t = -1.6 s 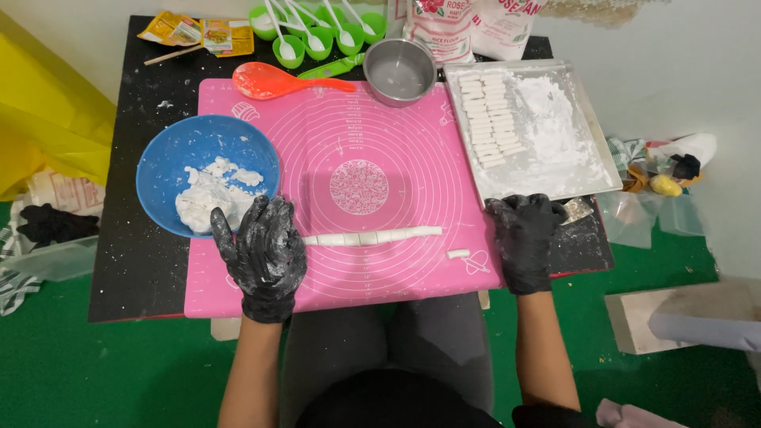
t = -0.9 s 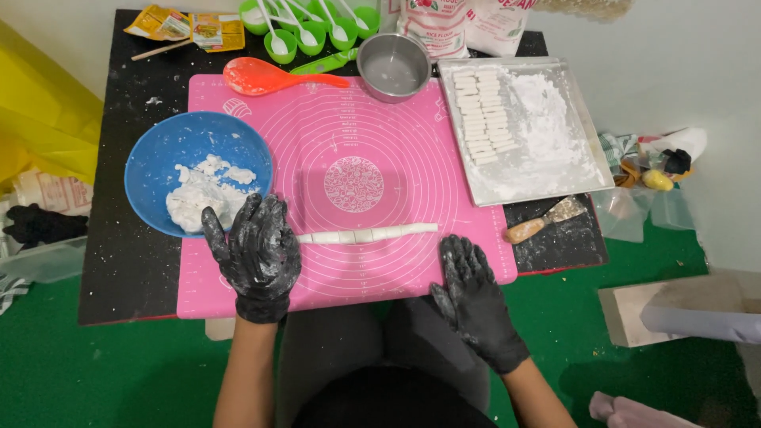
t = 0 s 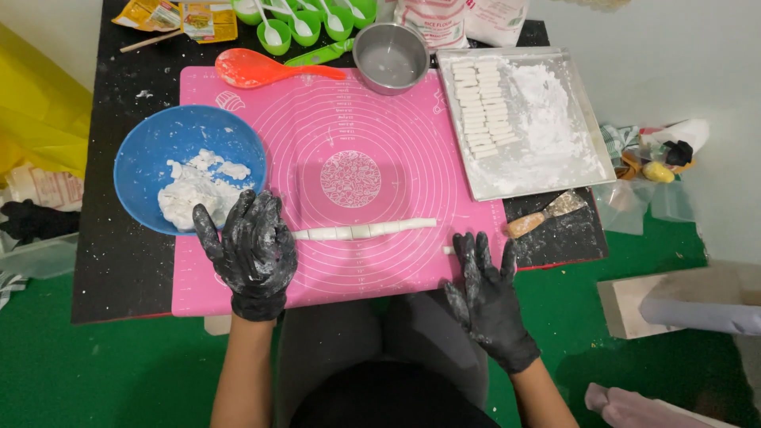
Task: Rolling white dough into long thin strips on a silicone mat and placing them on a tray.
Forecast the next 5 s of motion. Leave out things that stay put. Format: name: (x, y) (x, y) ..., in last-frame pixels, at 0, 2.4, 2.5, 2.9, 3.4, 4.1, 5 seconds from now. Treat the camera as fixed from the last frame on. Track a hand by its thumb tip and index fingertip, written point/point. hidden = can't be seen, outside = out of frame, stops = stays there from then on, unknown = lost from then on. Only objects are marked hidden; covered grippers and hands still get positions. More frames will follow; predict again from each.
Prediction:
left hand: (276, 208)/(275, 197) (254, 258)/(291, 232) (388, 281)/(385, 244) (443, 286)/(453, 257) (445, 285)/(452, 260) (450, 277)/(456, 242) (457, 287)/(459, 257)
right hand: (446, 282)/(458, 242) (491, 288)/(534, 258) (481, 294)/(530, 266) (448, 304)/(456, 271) (474, 296)/(475, 263) (459, 274)/(462, 243) (456, 272)/(457, 242)

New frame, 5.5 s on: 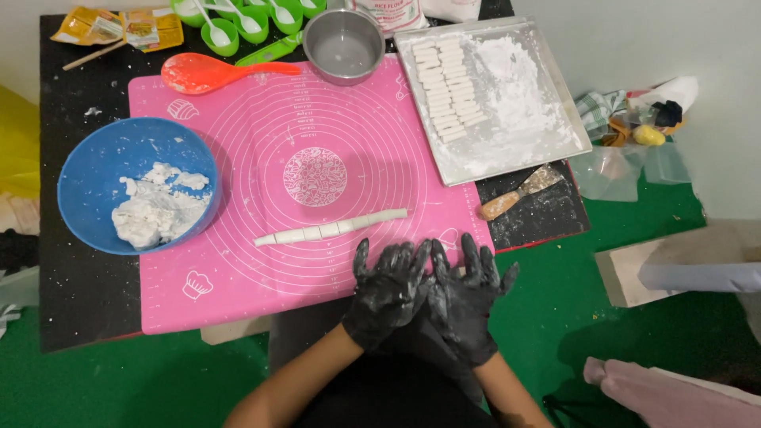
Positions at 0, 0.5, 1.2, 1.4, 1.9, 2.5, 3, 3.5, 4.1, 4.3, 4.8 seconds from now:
left hand: (431, 274)/(429, 240) (433, 284)/(432, 257) (423, 263)/(417, 227) (427, 262)/(421, 223) (433, 283)/(427, 250) (441, 292)/(423, 240) (446, 284)/(426, 222) (433, 297)/(425, 248) (408, 297)/(407, 265) (402, 290)/(398, 258) (390, 278)/(385, 251)
right hand: (434, 263)/(440, 244) (422, 293)/(439, 252) (459, 249)/(449, 225) (444, 267)/(435, 236) (443, 272)/(442, 247) (416, 279)/(435, 232) (423, 260)/(438, 217) (438, 264)/(432, 233) (423, 251)/(423, 222) (420, 259)/(417, 234) (421, 260)/(416, 242)

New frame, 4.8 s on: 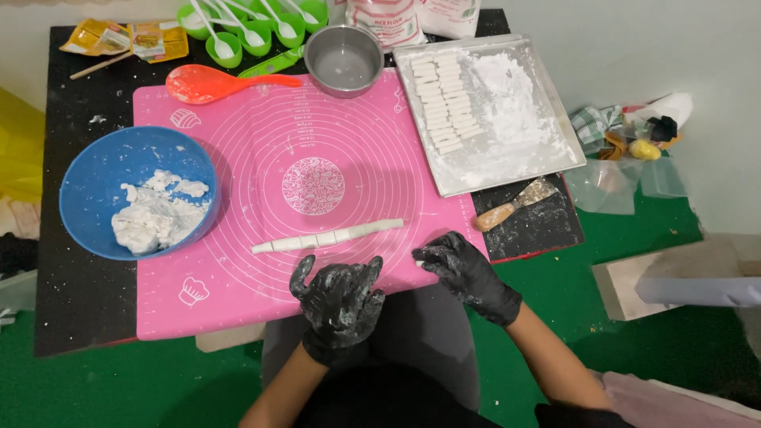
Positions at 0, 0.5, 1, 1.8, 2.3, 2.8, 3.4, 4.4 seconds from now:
small white dough piece: (420, 263) (427, 267) (447, 157) hidden hidden hidden (450, 154) (450, 154)
left hand: (385, 289)/(380, 261) (363, 288)/(361, 254) (343, 274)/(336, 241) (340, 278)/(332, 242) (341, 275)/(335, 243) (339, 275)/(333, 243) (333, 262)/(327, 233) (338, 265)/(328, 239)
right hand: (418, 271)/(412, 253) (426, 267)/(425, 257) (450, 158)/(439, 149) (464, 134)/(463, 136) (477, 153)/(465, 135) (477, 149)/(477, 142) (450, 159)/(456, 117) (464, 155)/(465, 129)

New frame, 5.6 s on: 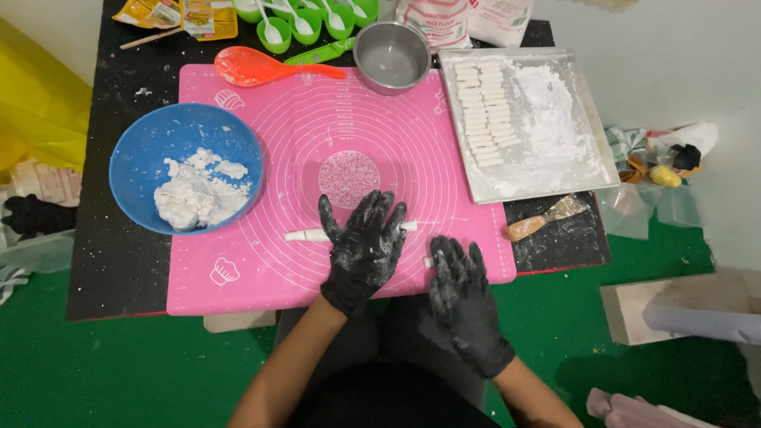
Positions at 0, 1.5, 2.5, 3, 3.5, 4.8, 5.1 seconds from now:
left hand: (402, 226)/(404, 206) (399, 225)/(397, 201) (427, 237)/(416, 240) (418, 248)/(410, 248) (424, 258)/(419, 244) (399, 242)/(392, 216) (399, 242)/(392, 216)
right hand: (432, 280)/(434, 245) (428, 280)/(442, 219) (461, 254)/(459, 234) (471, 252)/(471, 238) (445, 259)/(438, 241) (402, 273)/(428, 224) (408, 313)/(430, 255)

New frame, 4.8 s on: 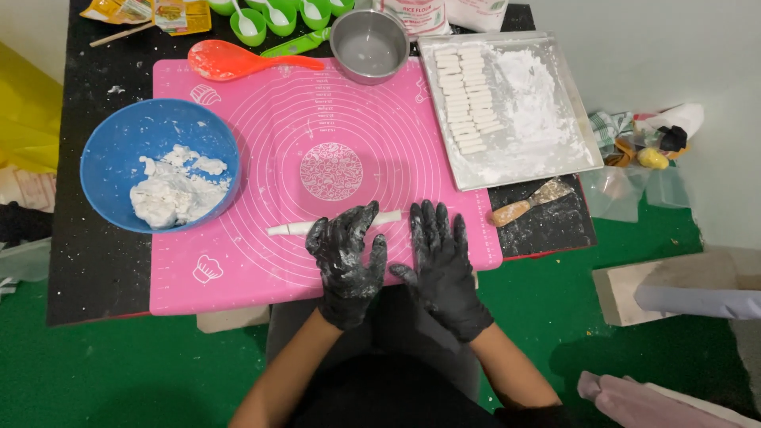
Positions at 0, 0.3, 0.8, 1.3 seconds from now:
right hand: (389, 265)/(412, 215) (397, 305)/(416, 246) (392, 313)/(415, 244) (408, 236)/(428, 190)

